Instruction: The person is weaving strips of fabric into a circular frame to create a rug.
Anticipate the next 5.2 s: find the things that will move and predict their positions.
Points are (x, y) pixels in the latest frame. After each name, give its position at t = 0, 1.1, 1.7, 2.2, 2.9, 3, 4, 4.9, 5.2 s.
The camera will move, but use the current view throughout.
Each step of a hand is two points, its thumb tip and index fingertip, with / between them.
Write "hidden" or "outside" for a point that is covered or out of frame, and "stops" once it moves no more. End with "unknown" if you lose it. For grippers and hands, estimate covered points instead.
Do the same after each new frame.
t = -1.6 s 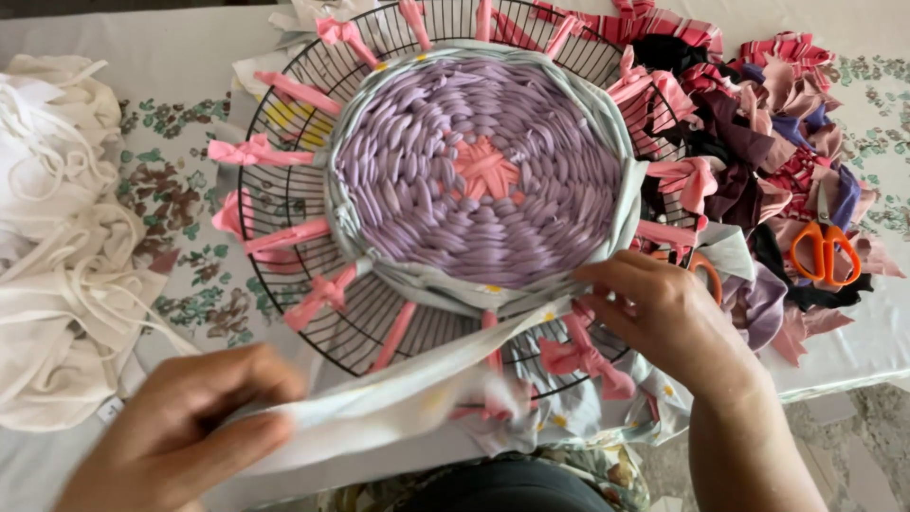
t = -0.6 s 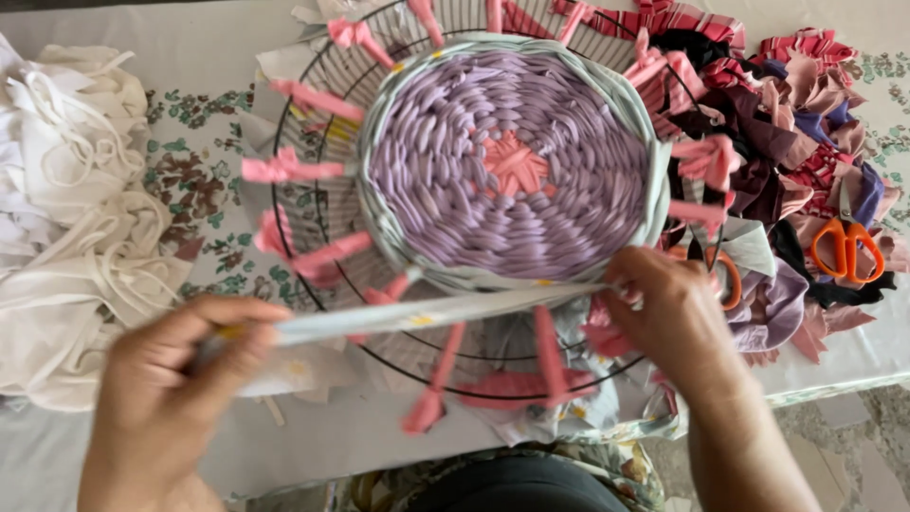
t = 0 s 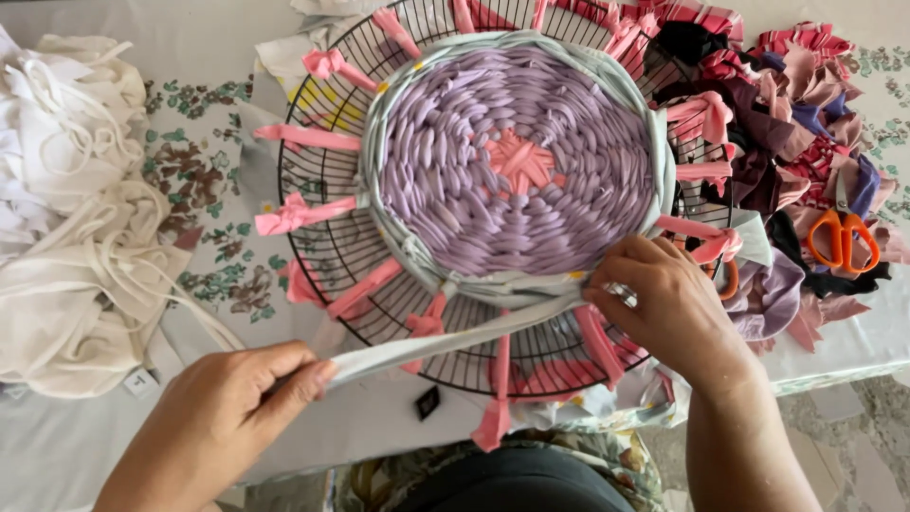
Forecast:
short pale blue fabric strip: (455, 338) (500, 371) (598, 292) (523, 339) (538, 313) (540, 319) (526, 319) (521, 317) (511, 322)
left hand: (319, 381)/(301, 404) (492, 357)/(487, 335) (488, 360)/(489, 298) (425, 349)/(419, 340) (478, 335)/(490, 327) (478, 331)/(493, 324) (461, 322)/(450, 300) (449, 336)/(452, 321) (403, 361)/(427, 360)
right hand: (595, 297)/(600, 289) (527, 389)/(513, 354) (531, 352)/(533, 351) (614, 318)/(602, 294) (608, 307)/(599, 291) (606, 315)/(599, 298) (610, 309)/(613, 302) (598, 290)/(605, 291) (591, 286)/(606, 287)

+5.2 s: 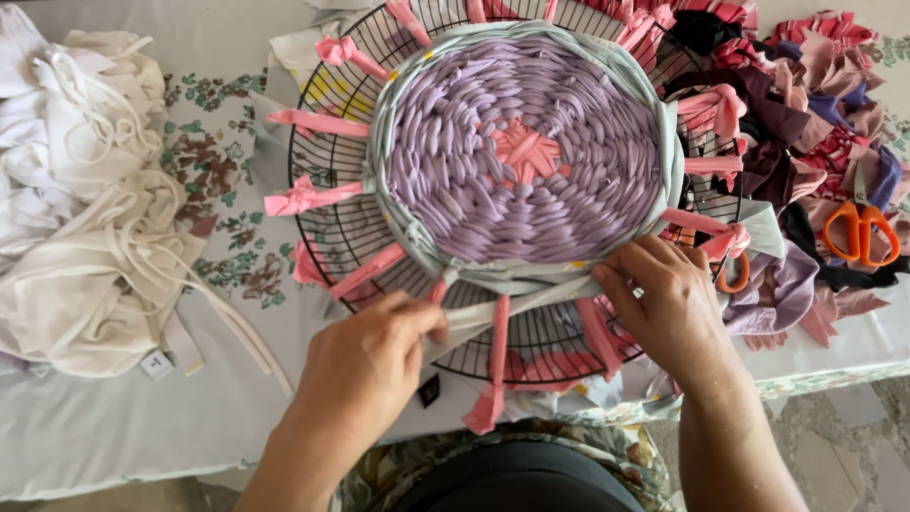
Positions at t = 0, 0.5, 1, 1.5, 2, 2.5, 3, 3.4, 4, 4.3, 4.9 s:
round wire frame with woven rug: (526, 151) (526, 151) (526, 151) (526, 151) (526, 151) (529, 157) (521, 173) (521, 176) (515, 181) stops
short pale blue fabric strip: (518, 306) (516, 321) (511, 329) (489, 332) (477, 332) (490, 302) (525, 330) (514, 331) (520, 356) (516, 349) (492, 382)
left hand: (410, 339)/(433, 339) (430, 351)/(421, 350) (424, 352)/(399, 360) (431, 355)/(409, 356) (416, 339)/(388, 342) (401, 289)/(408, 285) (445, 350)/(455, 337) (448, 341)/(458, 329) (476, 387)/(501, 361) (479, 358)/(490, 340) (481, 385)/(480, 346)
right hand: (599, 273)/(614, 275) (601, 293)/(607, 290) (581, 291)/(608, 284) (552, 299)/(564, 300) (536, 324)/(558, 318) (603, 293)/(599, 268) (647, 308)/(646, 297) (618, 306)/(618, 281) (555, 360)/(556, 336) (569, 354)/(562, 330) (495, 400)/(506, 388)

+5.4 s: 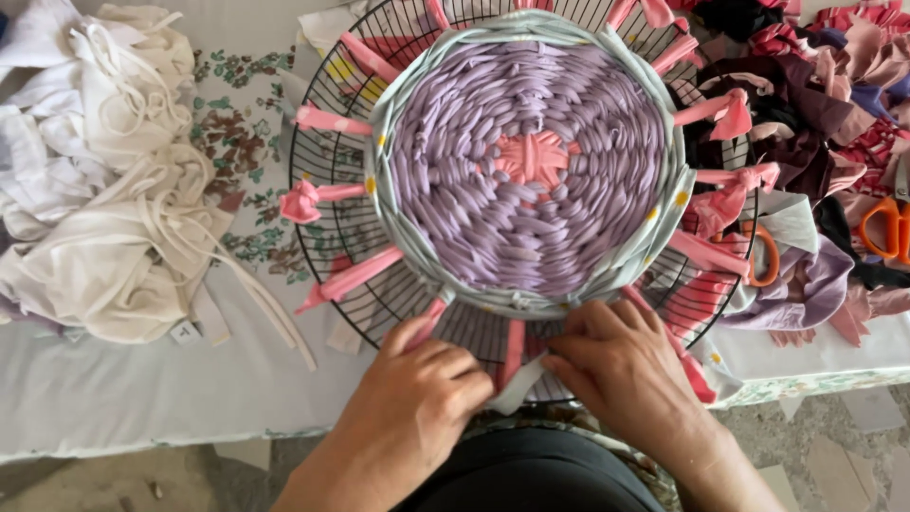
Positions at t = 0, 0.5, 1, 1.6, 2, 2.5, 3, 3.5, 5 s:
short pale blue fabric strip: (520, 384) (523, 379) (558, 358) (526, 385) (492, 334) (531, 330) (530, 335) (465, 321) (523, 308)
left hand: (469, 394)/(474, 400) (538, 427)/(500, 394) (538, 360)/(560, 332) (489, 345)/(497, 340) (428, 313)/(429, 316) (472, 338)/(486, 315) (472, 353)/(472, 340) (434, 316)/(454, 294) (476, 311)/(474, 304)
right hand: (549, 364)/(562, 363) (549, 372)/(545, 335) (529, 386)/(549, 335) (530, 371)/(525, 371) (599, 331)/(598, 320) (572, 326)/(572, 316) (578, 318)/(569, 310) (528, 365)/(543, 329) (603, 314)/(604, 286)

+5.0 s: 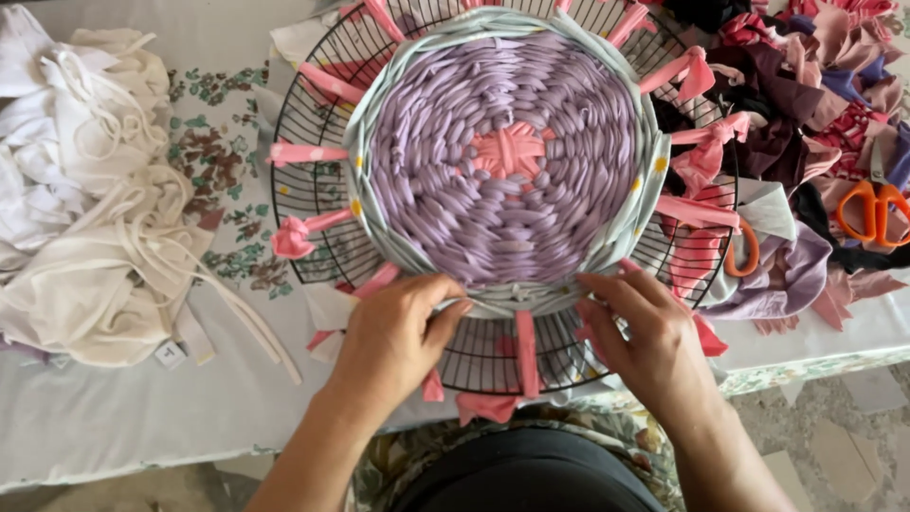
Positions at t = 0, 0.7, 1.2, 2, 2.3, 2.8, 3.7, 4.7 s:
round wire frame with woven rug: (508, 154) (484, 141) (484, 118) (483, 97) (493, 82) (489, 80) (478, 81) (478, 81)
short pale blue fabric strip: (505, 307) (510, 301) (508, 260) (516, 239) (514, 242) (517, 240) (505, 238) (454, 253)
long pale blue daisy-print fabric strip: (604, 387) (604, 387) (604, 387) (604, 387) (604, 387) (604, 387) (785, 179) (650, 363)
left hand: (459, 312)/(455, 305) (467, 310)/(470, 298) (467, 257)/(472, 250) (471, 254)/(489, 242) (470, 254)/(483, 244) (472, 249)/(481, 243) (463, 247)/(470, 234) (402, 184)/(389, 139)
right hand: (585, 311)/(585, 282) (602, 263)/(615, 260) (596, 223)/(613, 229) (598, 204)/(605, 188) (598, 212)/(603, 197) (598, 214)/(603, 197) outside (666, 212)/(664, 190)

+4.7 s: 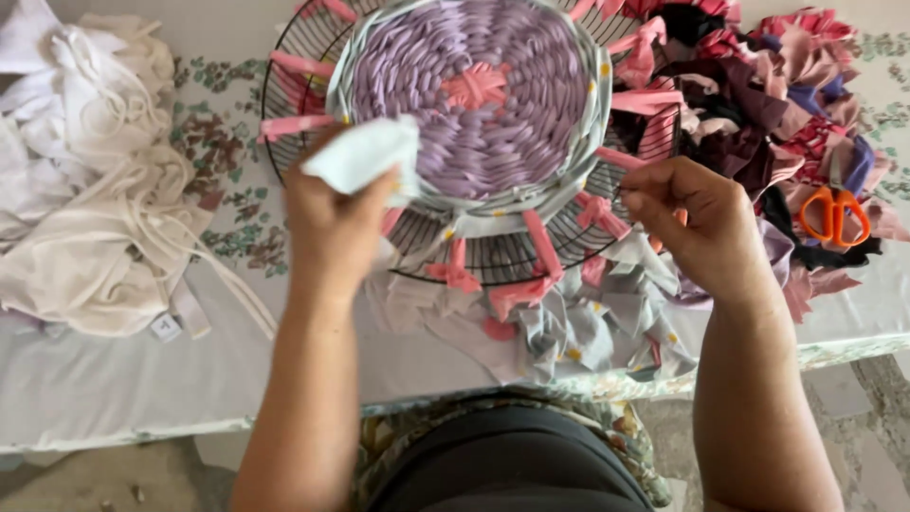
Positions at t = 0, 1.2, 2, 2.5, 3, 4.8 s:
long pale blue daisy-print fabric strip: (611, 306) (589, 313) (589, 275) (588, 260) (640, 256) (683, 212)
left hand: (393, 172)/(383, 130) (554, 346)/(550, 308) (563, 275)/(564, 251) (552, 260)/(578, 237) (554, 278)/(577, 250) (648, 241)/(647, 225)
right hand: (630, 206)/(628, 187) (625, 313)/(613, 306) (658, 250)/(676, 223) (572, 310)/(579, 294) (828, 268)/(800, 259) (745, 237)/(802, 160)

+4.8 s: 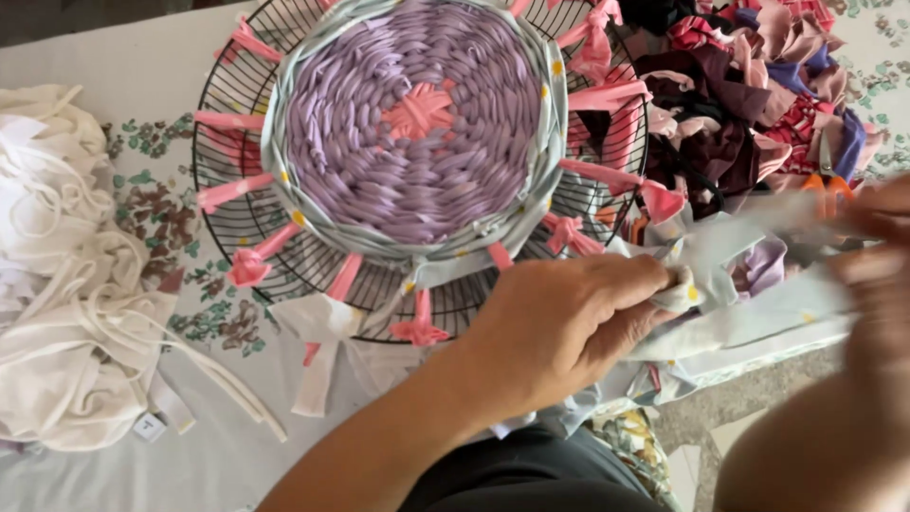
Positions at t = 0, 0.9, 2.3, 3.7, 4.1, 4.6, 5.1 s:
long pale blue daisy-print fabric strip: (704, 292) (585, 342) (590, 343) (560, 354) (566, 349) (575, 351) (584, 353)
large orange-handled scissors: (609, 210) (609, 210) (818, 160) (740, 134) (753, 150) (753, 135) (779, 129)
left hand: (662, 317)/(660, 298) (411, 273)/(395, 208) (494, 203)/(514, 196) (535, 214)/(533, 200) (574, 260)/(560, 232) (587, 260)/(565, 251) (574, 261)/(587, 233)
right hand: (774, 281)/(844, 195) (694, 251)/(685, 236) (760, 214)/(768, 201) (749, 268)/(665, 204) (604, 304)/(631, 258) (612, 286)/(630, 242) (622, 278)/(645, 238)

